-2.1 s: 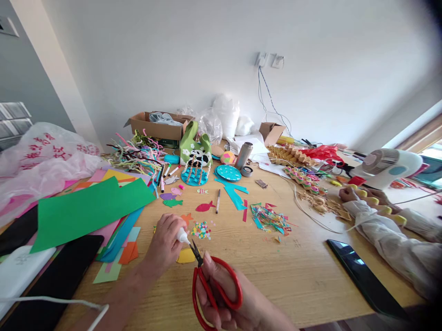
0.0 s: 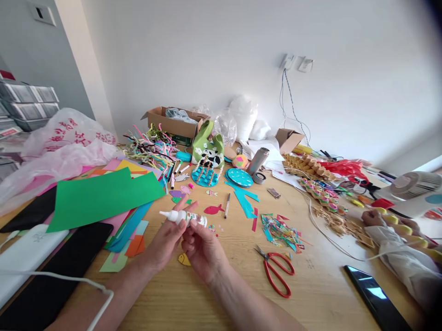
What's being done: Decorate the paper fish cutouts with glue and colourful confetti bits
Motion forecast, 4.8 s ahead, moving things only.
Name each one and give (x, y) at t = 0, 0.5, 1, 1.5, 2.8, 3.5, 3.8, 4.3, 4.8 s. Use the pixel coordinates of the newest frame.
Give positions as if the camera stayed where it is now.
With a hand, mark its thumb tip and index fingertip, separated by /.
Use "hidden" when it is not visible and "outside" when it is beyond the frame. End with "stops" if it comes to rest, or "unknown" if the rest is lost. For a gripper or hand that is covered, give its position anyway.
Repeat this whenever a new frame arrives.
white glue bottle: (184, 219) (209, 200) (201, 200) (234, 200) (200, 204) stops
left hand: (184, 217)/(191, 200) (195, 242)/(192, 227) stops
right hand: (193, 219)/(194, 222) (206, 199)/(210, 199) (196, 205)/(202, 203) (210, 202)/(218, 192) (194, 208)/(199, 208) (195, 209)/(200, 209) stops

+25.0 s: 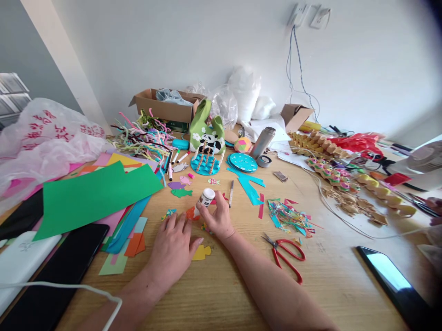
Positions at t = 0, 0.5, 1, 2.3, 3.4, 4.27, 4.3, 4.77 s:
white glue bottle: (206, 200) (214, 195) (211, 195) (216, 189) (247, 209) (252, 211) (252, 211) hidden
left hand: (198, 235)/(192, 221) (197, 232)/(187, 222) (196, 232)/(188, 220) (197, 235)/(193, 220) (196, 234)/(191, 215) (195, 230)/(187, 211) stops
right hand: (200, 203)/(206, 203) (209, 196)/(212, 197) (205, 197)/(209, 196) (214, 187)/(217, 187) (249, 216)/(253, 213) (272, 191)/(267, 192) (271, 194)/(266, 195) (212, 181)/(208, 181)

